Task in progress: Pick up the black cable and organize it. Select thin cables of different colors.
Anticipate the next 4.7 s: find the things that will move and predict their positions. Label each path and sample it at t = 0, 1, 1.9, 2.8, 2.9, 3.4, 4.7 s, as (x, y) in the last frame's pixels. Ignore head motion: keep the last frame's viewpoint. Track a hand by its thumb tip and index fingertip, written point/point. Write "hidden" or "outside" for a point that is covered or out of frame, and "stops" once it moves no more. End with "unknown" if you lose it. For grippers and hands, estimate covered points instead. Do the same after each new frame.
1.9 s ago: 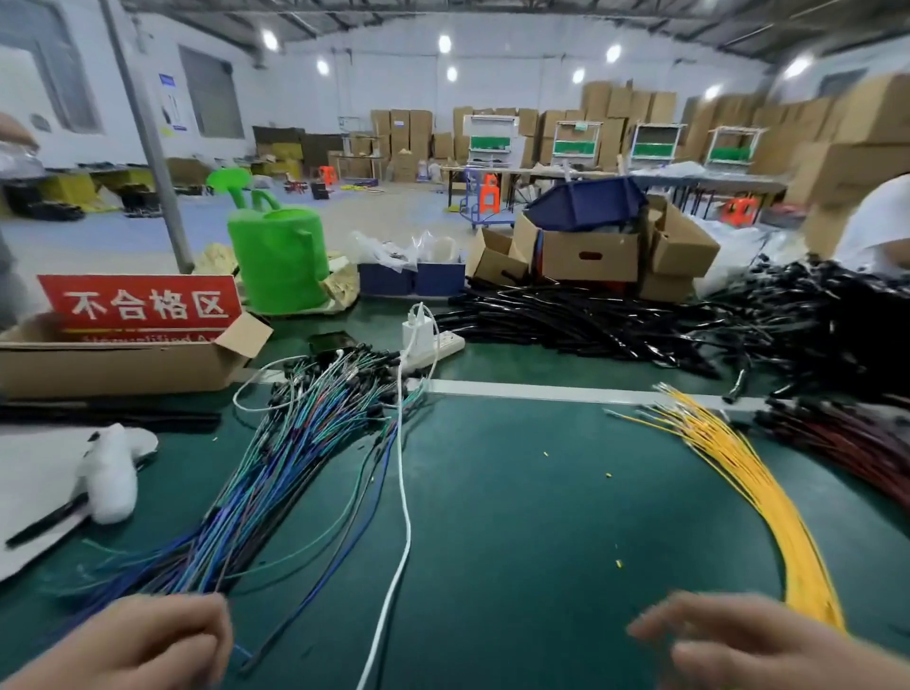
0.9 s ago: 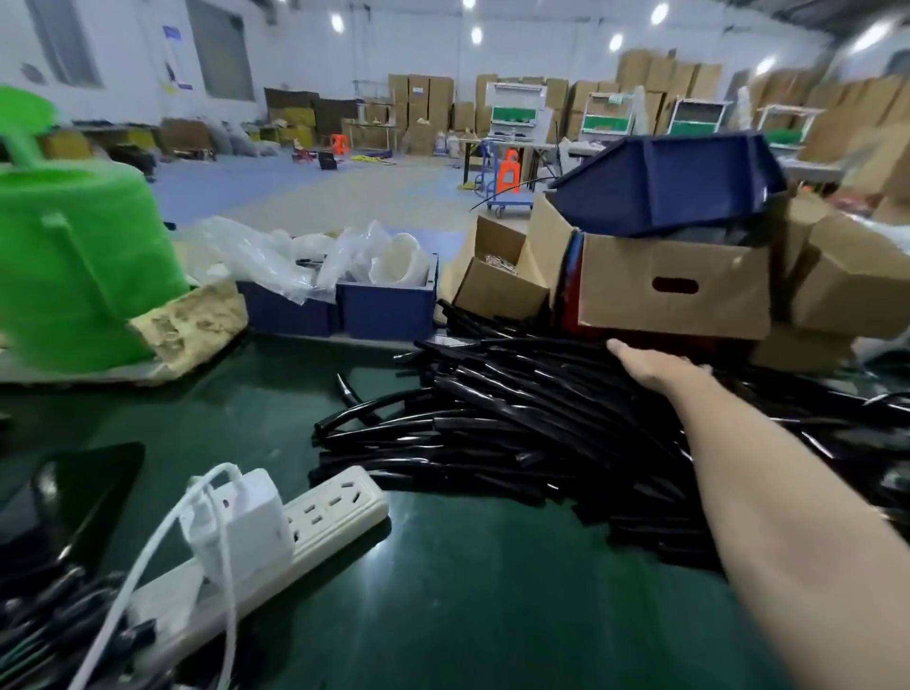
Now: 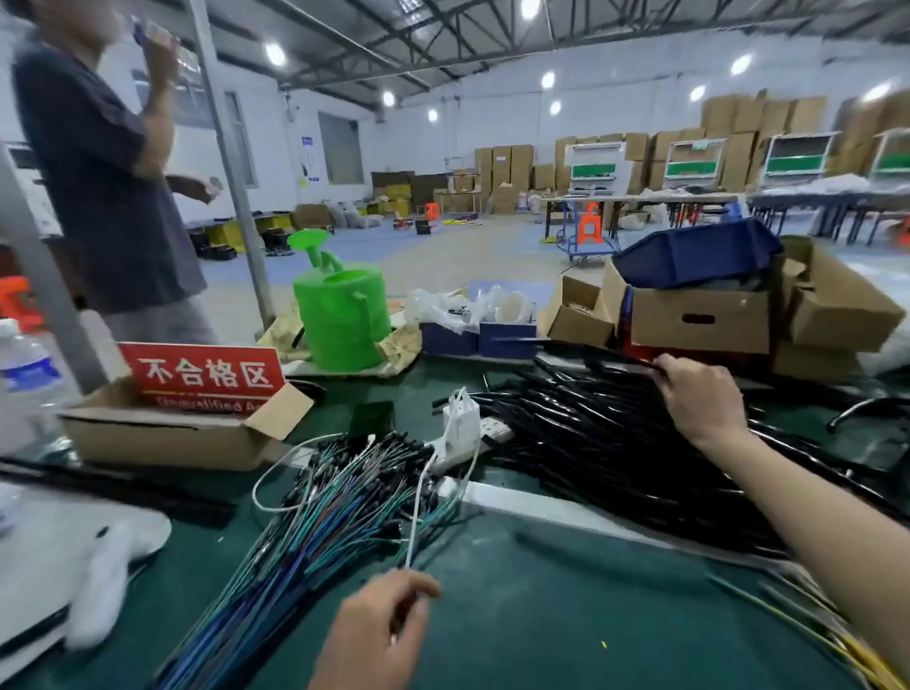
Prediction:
blue and green wire set: hidden hidden (366, 523) (688, 551) (685, 549) (661, 541) (664, 529)
thin yellow wire: hidden hidden hidden (812, 633) (819, 640) (906, 497) (654, 560)

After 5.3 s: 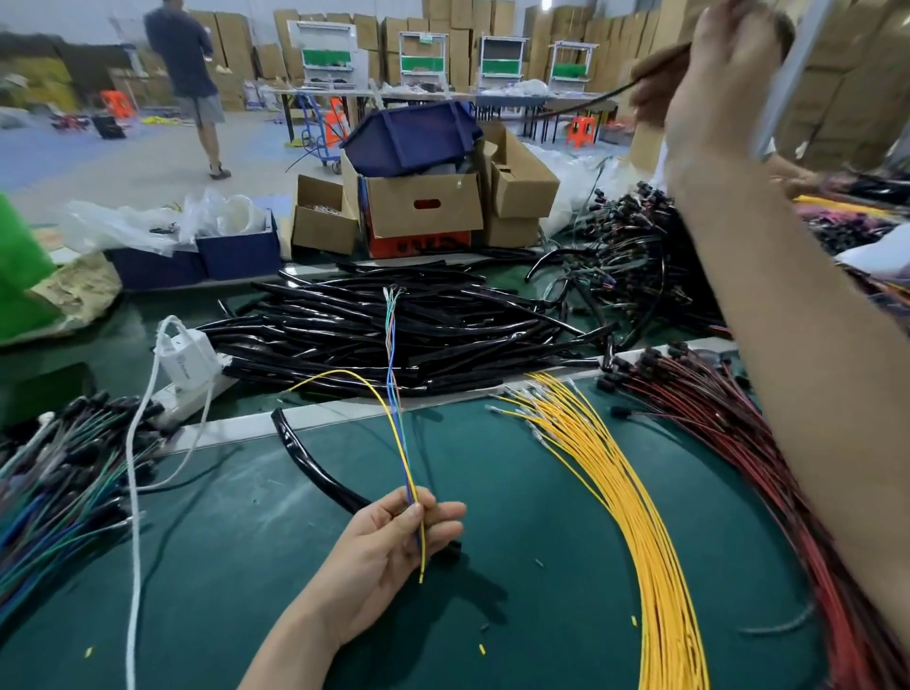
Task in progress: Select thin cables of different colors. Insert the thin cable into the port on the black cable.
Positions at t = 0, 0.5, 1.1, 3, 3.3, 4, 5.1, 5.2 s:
blue and green wire set: (392, 387) (388, 384) (393, 387) (404, 387) (393, 388) (383, 387) (499, 400) (498, 406)
thin yellow wire: (390, 415) (391, 414) (397, 412) (398, 415) (392, 418) (383, 417) (433, 425) (451, 432)
red and black wire: (619, 90) (456, 413) (417, 398) (444, 386) (434, 389) (418, 409) (538, 427) (541, 439)
orange and blue wire pair: hidden hidden hidden hidden (467, 297) (440, 395) (573, 474) (579, 484)
left hand: (422, 509)/(435, 506) (427, 512)/(440, 507) (433, 524)/(461, 511) (427, 511)/(444, 515) (430, 508)/(445, 515) (432, 520)/(458, 508) (344, 464)/(360, 461) (342, 476)/(358, 473)
right hand: (717, 10)/(678, 40) (467, 292)/(455, 300) (424, 287)/(414, 225) unknown

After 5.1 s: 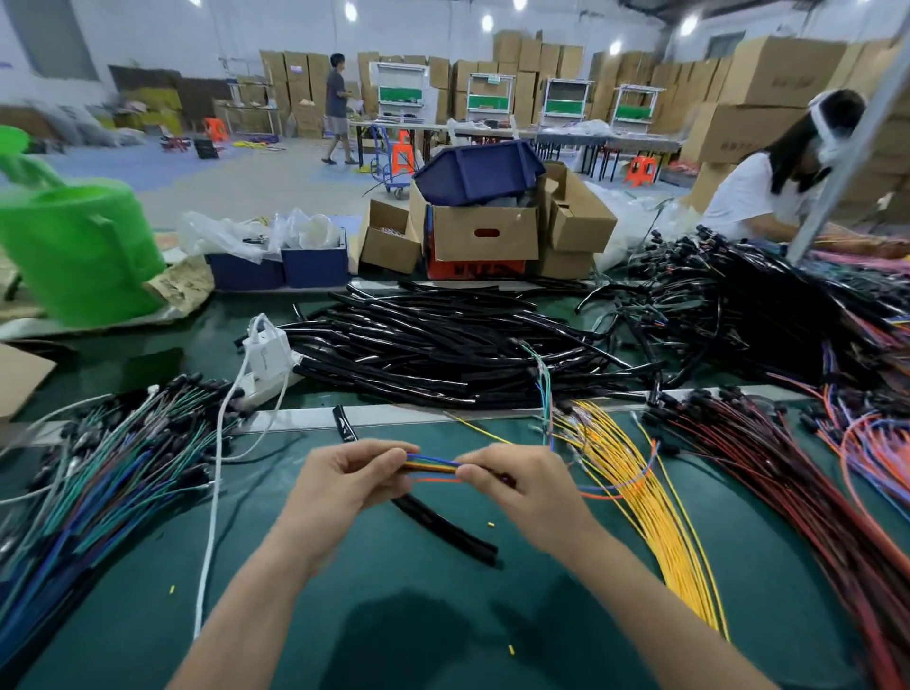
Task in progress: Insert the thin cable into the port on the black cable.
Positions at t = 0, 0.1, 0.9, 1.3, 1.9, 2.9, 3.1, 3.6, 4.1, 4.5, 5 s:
black cable sleeve: (408, 506) (408, 506) (408, 506) (408, 506) (408, 506) (408, 506) (408, 506) (408, 506) (408, 506) (406, 495) (346, 523)
blue and green wire set: (547, 415) (546, 421) (568, 448) (572, 451) (569, 451) (571, 451) (570, 452) (575, 451) (576, 453) (582, 447) (582, 448)
thin yellow wire: (483, 431) (499, 441) (534, 448) (532, 444) (530, 443) (535, 445) (535, 447) (539, 447) stops
red and black wire: (583, 444) (585, 456) (603, 461) (606, 468) (610, 469) (609, 472) (610, 474) (615, 474) (616, 475) (631, 480) (632, 482)
orange and blue wire pair: (614, 492) (619, 503) (636, 512) (638, 519) (637, 519) (637, 523) (638, 524) (642, 525) (651, 525) (667, 527) (667, 527)
left hand: (402, 457)/(417, 455) (399, 468)/(414, 465) (442, 508)/(456, 504) (417, 500)/(448, 502) (434, 525)/(446, 511) (450, 535)/(464, 519) (452, 538)/(465, 526) (450, 524)/(458, 513) (452, 530)/(463, 517) (483, 556)/(498, 528) (472, 529)/(467, 512)
right hand: (458, 467)/(450, 467) (460, 487)/(452, 486) (463, 521)/(443, 493) (469, 514)/(456, 488) (466, 527)/(450, 503) (466, 545)/(469, 541) (467, 541)/(473, 543) (474, 528)/(481, 533) (481, 534)/(486, 530) (505, 513)/(499, 510) (496, 520)/(494, 511)

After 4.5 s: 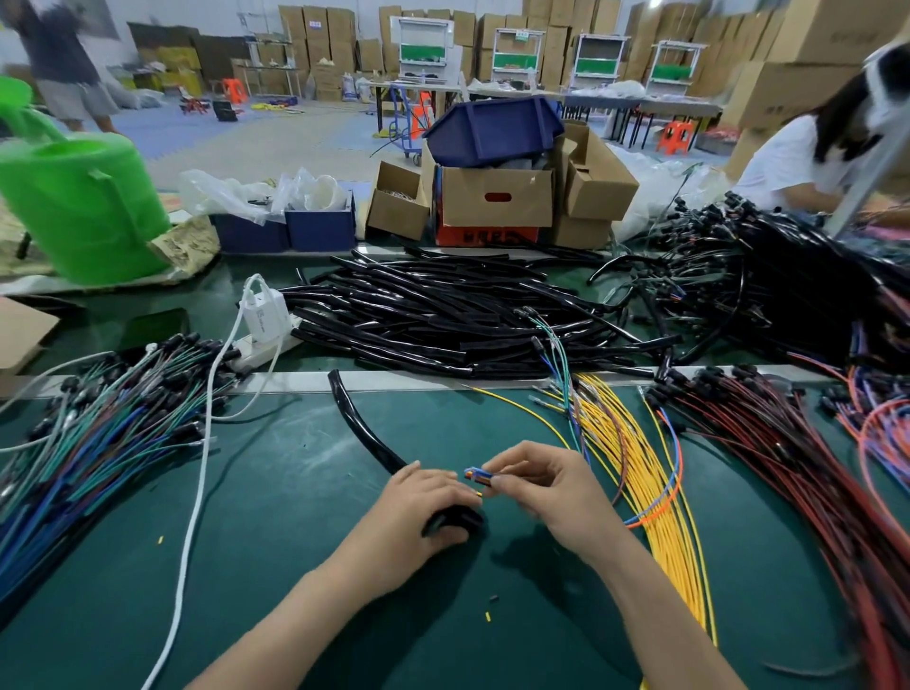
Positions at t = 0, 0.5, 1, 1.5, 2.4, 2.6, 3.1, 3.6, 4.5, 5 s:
black cable sleeve: (390, 460) (326, 484) (324, 491) (327, 487) (337, 490) (337, 491) (341, 493) (310, 516) (244, 496) (384, 460)
blue and green wire set: (574, 420) (574, 420) (575, 428) (575, 424) (579, 429) (579, 428) (570, 430) (562, 403) (452, 435) hidden
thin yellow wire: (532, 413) (535, 414) (535, 414) (535, 414) (539, 418) (540, 416) (541, 420) (525, 422) (464, 432) hidden
red and black wire: (623, 455) (624, 458) (621, 460) (620, 457) (625, 464) (625, 462) (614, 458) (586, 432) (461, 424) hidden
orange and blue wire pair: (657, 505) (657, 505) (649, 507) (647, 504) (650, 515) (649, 516) (632, 516) (605, 482) (476, 423) (463, 438)
left hand: (467, 524)/(485, 498) (456, 497)/(453, 480) (453, 496)/(458, 474) (457, 501)/(465, 480) (464, 509)/(459, 508) (465, 514)/(461, 510) (473, 516)/(465, 517) (465, 501)/(449, 490) (427, 446)/(410, 452) (425, 462)/(401, 470)
right hand: (490, 483)/(484, 480) (481, 489)/(478, 480) (475, 494)/(475, 494) (475, 502)/(477, 506) (469, 505)/(489, 512) (469, 508)/(487, 515) (474, 505)/(468, 491) (489, 448)/(490, 447) (487, 382)/(501, 414) (413, 474)/(459, 419)

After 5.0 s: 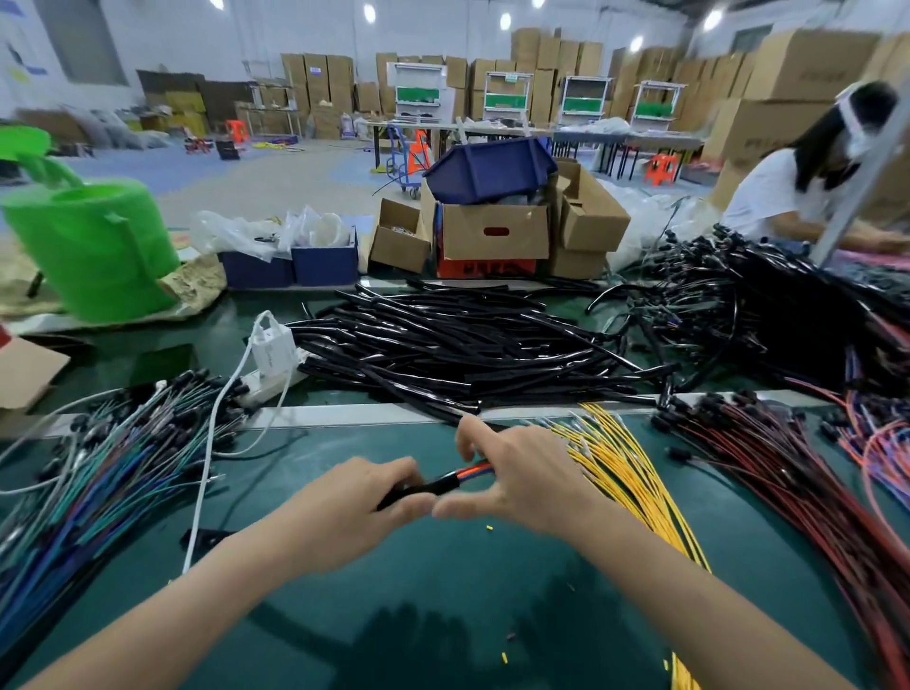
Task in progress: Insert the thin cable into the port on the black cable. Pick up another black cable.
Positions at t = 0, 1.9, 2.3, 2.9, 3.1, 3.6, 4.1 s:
black cable sleeve: (398, 494) (538, 458) (493, 510) (432, 580) (413, 601) (419, 625) (419, 625)
blue and green wire set: hidden hidden hidden hidden (428, 384) (393, 414) (393, 414)
orange and blue wire pair: (475, 469) (393, 537) hidden hidden hidden hidden hidden
left hand: (438, 495)/(413, 503) (378, 528)/(384, 559) unknown
right hand: (427, 507)/(469, 450) (665, 393)/(656, 386) unknown

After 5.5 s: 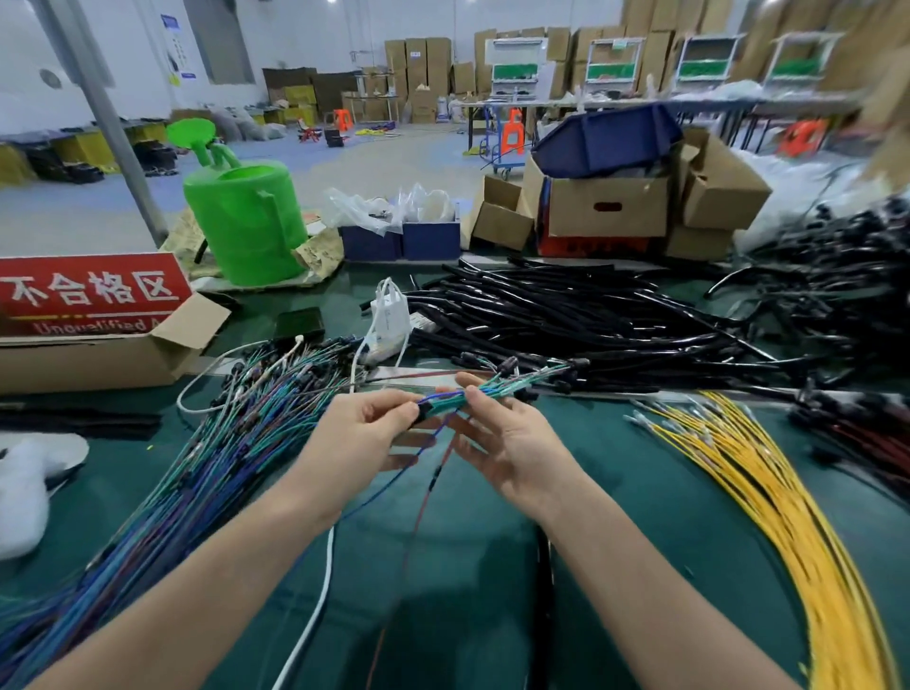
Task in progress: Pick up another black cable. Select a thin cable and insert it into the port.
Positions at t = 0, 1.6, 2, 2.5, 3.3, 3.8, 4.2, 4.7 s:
blue and green wire set: (462, 398) (527, 463) (655, 444) (604, 444) (555, 397) (548, 399) (550, 406) (547, 393)
thin yellow wire: hidden hidden hidden hidden hidden (735, 478) (702, 363) (642, 354)
left hand: (414, 408)/(440, 413) (229, 363)/(257, 347) (296, 443)/(305, 399) (605, 557)/(613, 513) (557, 507)/(573, 525) (558, 510)/(586, 526) (561, 514)/(591, 525) (550, 497)/(563, 515)
right hand: (460, 389)/(453, 380) (530, 407)/(515, 412) (706, 323)/(712, 350) (632, 331)/(624, 342) (702, 465)/(707, 469) (736, 481)/(738, 485) (673, 275)/(660, 283) (600, 244)/(583, 254)

